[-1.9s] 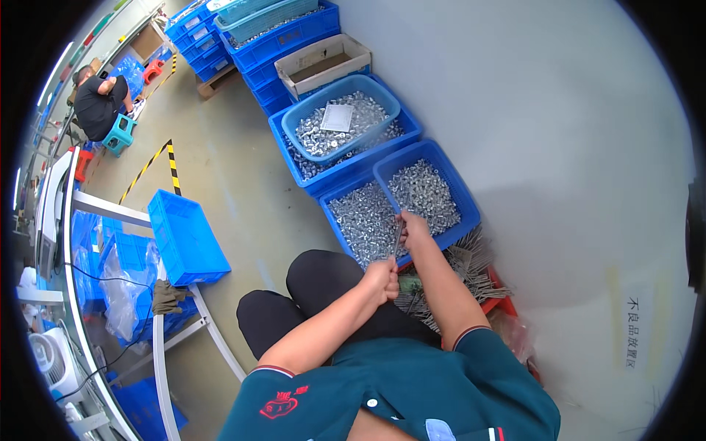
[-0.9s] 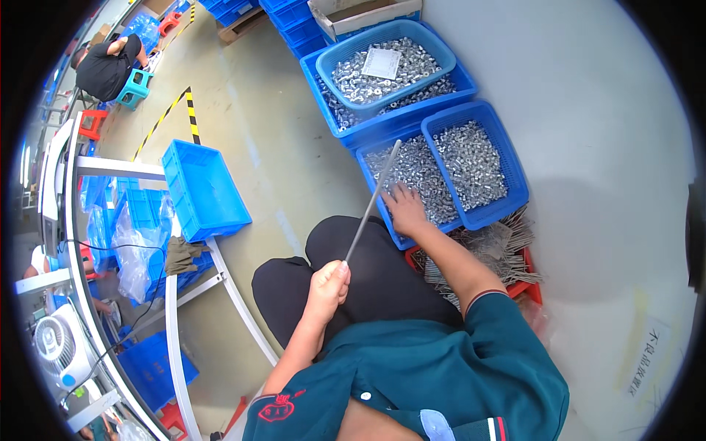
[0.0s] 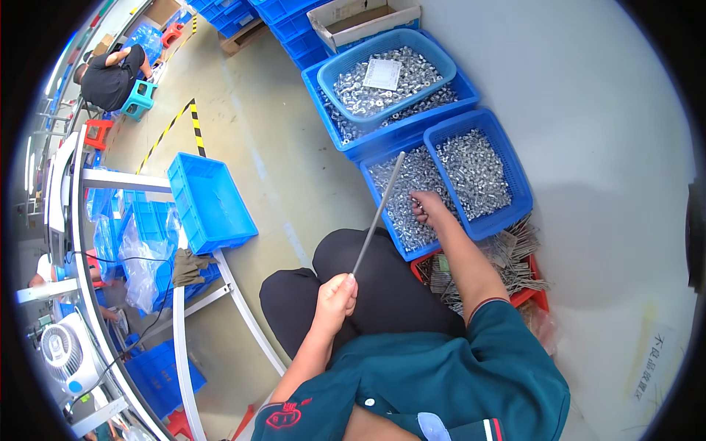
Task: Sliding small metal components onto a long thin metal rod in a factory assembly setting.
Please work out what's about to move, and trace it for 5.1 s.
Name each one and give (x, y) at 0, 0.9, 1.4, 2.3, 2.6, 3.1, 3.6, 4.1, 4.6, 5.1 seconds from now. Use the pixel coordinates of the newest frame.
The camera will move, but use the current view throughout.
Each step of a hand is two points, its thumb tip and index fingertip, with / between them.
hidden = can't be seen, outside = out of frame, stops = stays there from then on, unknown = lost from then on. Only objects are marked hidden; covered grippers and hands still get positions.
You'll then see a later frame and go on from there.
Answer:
long thin metal rod: (376, 217) (370, 221) (381, 234) (378, 215) (383, 233) (387, 237) (384, 216) (387, 233) (387, 238) (385, 211)
handful of small metal sleeves: (418, 206) (425, 198) (428, 194) (435, 197) (439, 182) (439, 194) (430, 210) (440, 188) (437, 196) (424, 223)
left hand: (350, 277)/(351, 295) (350, 275)/(352, 293) (354, 285)/(354, 299) (354, 273)/(356, 289) (357, 285)/(358, 297) (358, 285)/(357, 292) (360, 276)/(363, 289) (360, 285)/(361, 294) (360, 286)/(361, 293) (362, 266)/(364, 281)
right hand: (412, 193)/(411, 199) (417, 179)/(408, 177) (420, 169)/(412, 178) (425, 175)/(415, 181) (433, 154)/(424, 164) (420, 167)/(415, 180) (412, 190)/(403, 198) (434, 157)/(425, 170) (420, 166)/(413, 179) (410, 210)/(400, 209)

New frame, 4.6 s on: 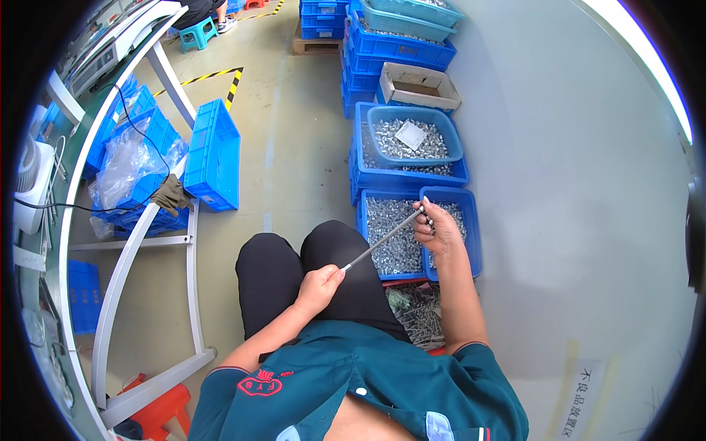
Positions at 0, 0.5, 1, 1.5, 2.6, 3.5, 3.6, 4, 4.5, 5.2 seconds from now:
long thin metal rod: (379, 241) (390, 219) (376, 243) (377, 245) (393, 228) (382, 244) (381, 244) (385, 244) (400, 219) (377, 247)
handful of small metal sleeves: (429, 224) (409, 243) (432, 228) (426, 231) (412, 250) (425, 235) (425, 234) (439, 231) (397, 253) (424, 239)
left hand: (343, 271)/(337, 280) (353, 254)/(347, 269) (336, 275)/(331, 284) (337, 276)/(331, 283) (352, 262)/(345, 274) (342, 274)/(335, 283) (342, 275)/(335, 283) (346, 273)/(337, 283) (363, 251)/(356, 265) (338, 276)/(330, 286)
right hand: (427, 199)/(418, 206) (404, 229)/(394, 228) (435, 206)/(425, 207) (427, 209)/(419, 210) (411, 233)/(403, 236) (431, 209)/(424, 205) (431, 210)/(425, 206) (430, 213)/(431, 211) (391, 234)/(381, 232) (431, 217)/(422, 222)

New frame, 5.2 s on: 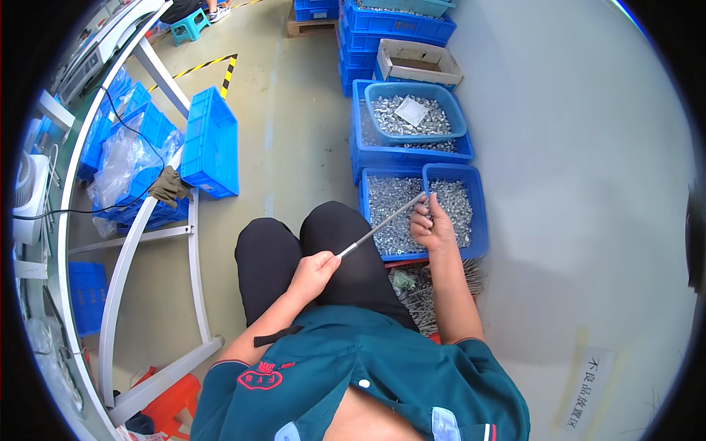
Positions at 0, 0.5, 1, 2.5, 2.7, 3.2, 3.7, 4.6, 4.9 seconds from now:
right hand: (434, 195)/(425, 200) (434, 191)/(427, 196) (436, 186)/(435, 192) (416, 203)/(406, 205) (420, 202)/(410, 204) (428, 195)/(420, 198) (423, 193)/(412, 192) (435, 189)/(428, 191) (440, 193)/(435, 196)

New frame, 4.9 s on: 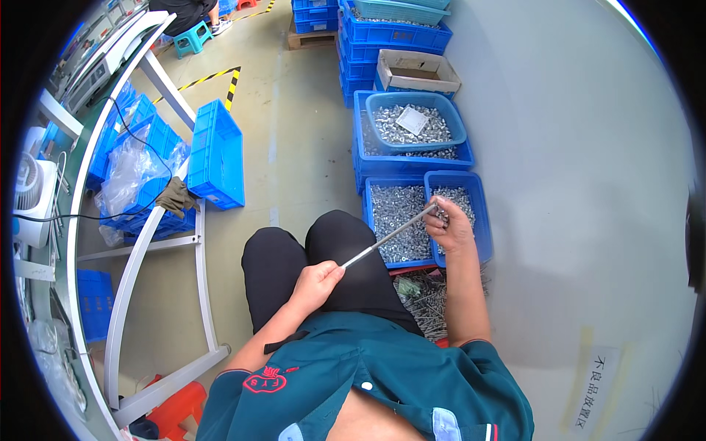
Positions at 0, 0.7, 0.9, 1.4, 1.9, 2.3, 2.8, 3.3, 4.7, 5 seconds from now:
long thin metal rod: (386, 238) (393, 214) (388, 222) (383, 240) (389, 226) (389, 218) (381, 228) (380, 239) stops
handful of small metal sleeves: (441, 219) (407, 242) (424, 235) (431, 223) (409, 235) (416, 235) (422, 230) (432, 222) stops
left hand: (341, 270)/(334, 279) (352, 250)/(347, 261) (346, 257)/(341, 268) (341, 271)/(332, 280) (349, 259)/(341, 269) (348, 255)/(343, 267) (340, 263)/(335, 273) (335, 271)/(327, 280) stops
right hand: (441, 199)/(436, 202) (401, 230)/(391, 227) (422, 216)/(414, 218) (437, 201)/(430, 205) (400, 218)/(398, 218) (417, 218)/(410, 219) (421, 211)/(412, 214) (435, 199)/(427, 203) (438, 192)/(428, 200) (431, 195)/(423, 206)

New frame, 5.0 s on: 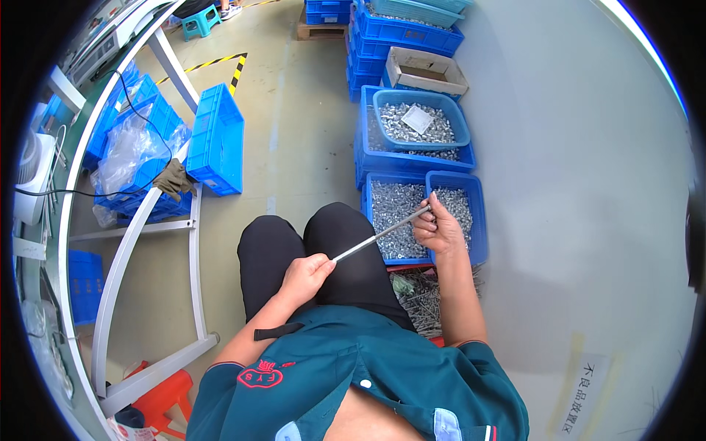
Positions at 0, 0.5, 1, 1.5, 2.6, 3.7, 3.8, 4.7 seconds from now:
long thin metal rod: (378, 236) (379, 233) (386, 212) (372, 232) (381, 219) (384, 226) (383, 220) (378, 240)
handful of small metal sleeves: (432, 222) (429, 220) (412, 232) (425, 224) (418, 238) (411, 232) (404, 242) (430, 224)
left hand: (333, 263)/(324, 272) (335, 259)/(327, 267) (344, 248)/(337, 261) (329, 261)/(322, 271) (339, 252)/(333, 262) (342, 258)/(335, 268) (342, 255)/(336, 266) (333, 269)/(324, 277)
right hand: (435, 194)/(426, 204) (432, 194)/(413, 205) (414, 217)/(407, 215) (429, 205)/(419, 203) (411, 225)/(406, 219) (410, 212)/(396, 213) (401, 222)/(391, 222) (431, 203)/(425, 201)

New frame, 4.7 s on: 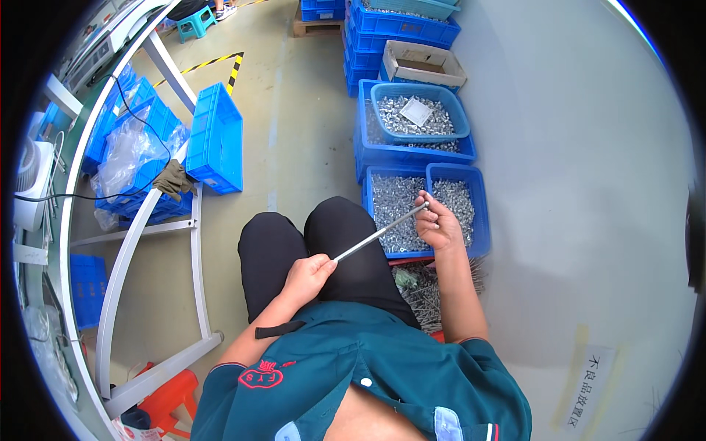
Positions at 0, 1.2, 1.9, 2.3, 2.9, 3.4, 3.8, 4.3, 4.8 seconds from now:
long thin metal rod: (378, 234) (379, 229) (378, 231) (382, 226) (381, 210) (373, 224) (375, 231) stops
handful of small metal sleeves: (430, 216) (433, 215) (437, 219) (429, 210) (412, 227) (426, 223) (431, 221) (427, 216) (426, 213)
left hand: (333, 263)/(325, 272) (333, 261)/(326, 269) (331, 261)/(323, 269) (338, 261)/(333, 273) (341, 248)/(334, 264) (332, 258)/(326, 272) (332, 263)/(326, 274) stops
right hand: (431, 195)/(425, 193) (438, 193)/(430, 192) (433, 196)/(427, 198) (434, 187)/(425, 189) (408, 214)/(401, 211) (428, 204)/(417, 206) (430, 200)/(421, 196) (428, 199)/(422, 193) (426, 194)/(419, 189)

